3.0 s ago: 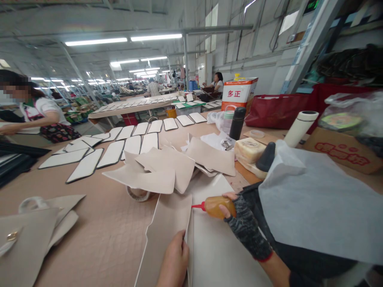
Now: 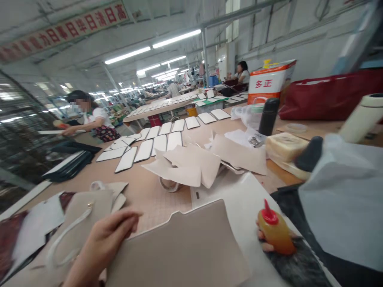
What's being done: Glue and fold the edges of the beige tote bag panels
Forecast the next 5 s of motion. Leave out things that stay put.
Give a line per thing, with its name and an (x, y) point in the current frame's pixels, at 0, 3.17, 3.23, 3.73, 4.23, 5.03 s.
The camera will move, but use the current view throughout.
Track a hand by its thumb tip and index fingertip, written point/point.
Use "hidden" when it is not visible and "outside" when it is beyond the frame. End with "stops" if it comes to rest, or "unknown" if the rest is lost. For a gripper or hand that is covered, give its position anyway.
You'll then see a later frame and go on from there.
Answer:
beige tote bag panel: (180, 251) (140, 158) stops
beige tote bag panel: hidden (130, 235) (131, 230) (189, 226) (198, 227) (199, 229)
left hand: (139, 216)/(142, 214) (142, 247)/(148, 244) (132, 244)/(138, 243) (201, 248)/(207, 229) (223, 235)/(222, 235) (222, 227)/(225, 228)
right hand: (287, 232)/(272, 220) (274, 219)/(262, 222) (276, 220)/(262, 222) (281, 223)/(264, 222) unknown

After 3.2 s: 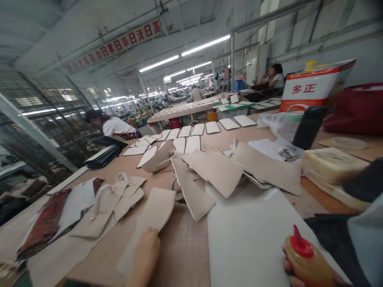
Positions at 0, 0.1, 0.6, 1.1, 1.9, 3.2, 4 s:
glue bottle with red nozzle: (306, 261) (311, 266) (313, 265) (313, 261) (313, 254) outside outside
beige tote bag panel: (147, 225) (148, 221) (203, 231) (212, 235) (213, 237) stops
left hand: (157, 239)/(163, 238) (149, 233)/(154, 234) (216, 256)/(223, 238) (241, 250)/(239, 250) (240, 241)/(243, 244) (243, 244)/(245, 245) (245, 248)/(247, 249)
right hand: (309, 249)/(291, 248) (312, 251)/(292, 249) (319, 257)/(294, 249) unknown

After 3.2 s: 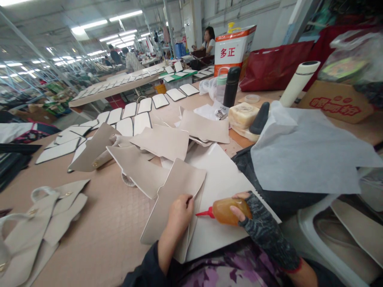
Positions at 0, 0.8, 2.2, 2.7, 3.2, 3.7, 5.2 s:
glue bottle with red nozzle: (230, 211) (231, 228) hidden hidden (236, 197) (233, 195) (223, 179)
beige tote bag panel: (174, 203) (174, 204) (144, 157) stops
beige tote bag panel: hidden hidden (44, 234) (8, 217) (155, 213) (168, 211) (168, 209)
left hand: (192, 200)/(194, 198) (193, 202)/(196, 201) (72, 228)/(65, 217) outside (93, 254)/(109, 239) (191, 208)/(186, 206) (185, 200)/(188, 198)
right hand: (234, 207)/(236, 200) (236, 215)/(235, 208) unknown

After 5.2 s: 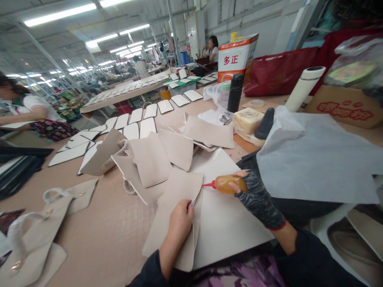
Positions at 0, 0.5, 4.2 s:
glue bottle with red nozzle: (229, 184) (231, 204) (235, 202)
beige tote bag panel with handle: (30, 243) (30, 243) (75, 282)
left hand: (190, 205)/(193, 203) (191, 205)/(194, 204) (63, 202)/(86, 189)
right hand: (233, 185)/(234, 178) (236, 199)/(236, 192) (236, 193)/(226, 197)

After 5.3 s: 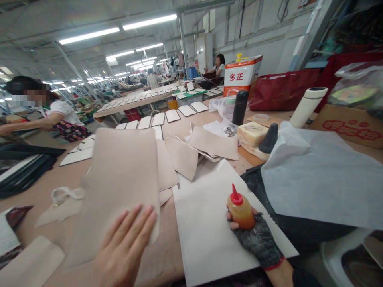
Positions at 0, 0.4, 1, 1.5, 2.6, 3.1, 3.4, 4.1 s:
glue bottle with red nozzle: (240, 210) (246, 215) (238, 207) (235, 204) (228, 202) (230, 221) (229, 233) (244, 223)
beige tote bag panel with handle: (120, 191) (178, 211) (173, 210) (175, 216) stops
left hand: (134, 243)/(153, 222) (199, 240)/(193, 223) (190, 207)/(191, 200) (191, 209)/(196, 199) (193, 212)/(196, 199) (193, 213)/(197, 199) (193, 213)/(196, 199) (196, 212)/(198, 206)
right hand: (248, 205)/(236, 203) (256, 206)/(246, 200) (246, 201)/(247, 193) (243, 201)/(244, 192) (233, 199)/(233, 192) (234, 217)/(235, 209) (235, 228)/(235, 218) (255, 212)/(241, 209)

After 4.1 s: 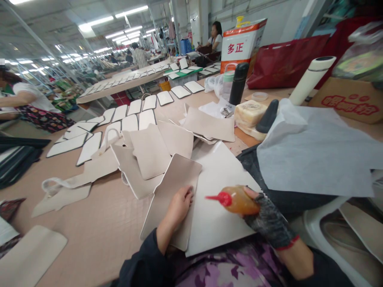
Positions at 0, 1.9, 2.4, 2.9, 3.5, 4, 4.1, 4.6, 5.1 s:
glue bottle with red nozzle: (238, 201) hidden hidden (233, 192) stops
beige tote bag panel with handle: (172, 199) (101, 180) stops
beige tote bag panel with handle: (61, 199) (39, 208) outside (136, 214) (157, 189) (158, 192) (158, 193) (156, 193) (151, 192)
left hand: (191, 194)/(194, 188) (74, 200)/(68, 200) outside (119, 136)/(114, 130) (170, 201)/(171, 191) (177, 198)/(180, 199) (175, 201)/(175, 199) (166, 206)/(173, 202) (167, 202)/(171, 200)

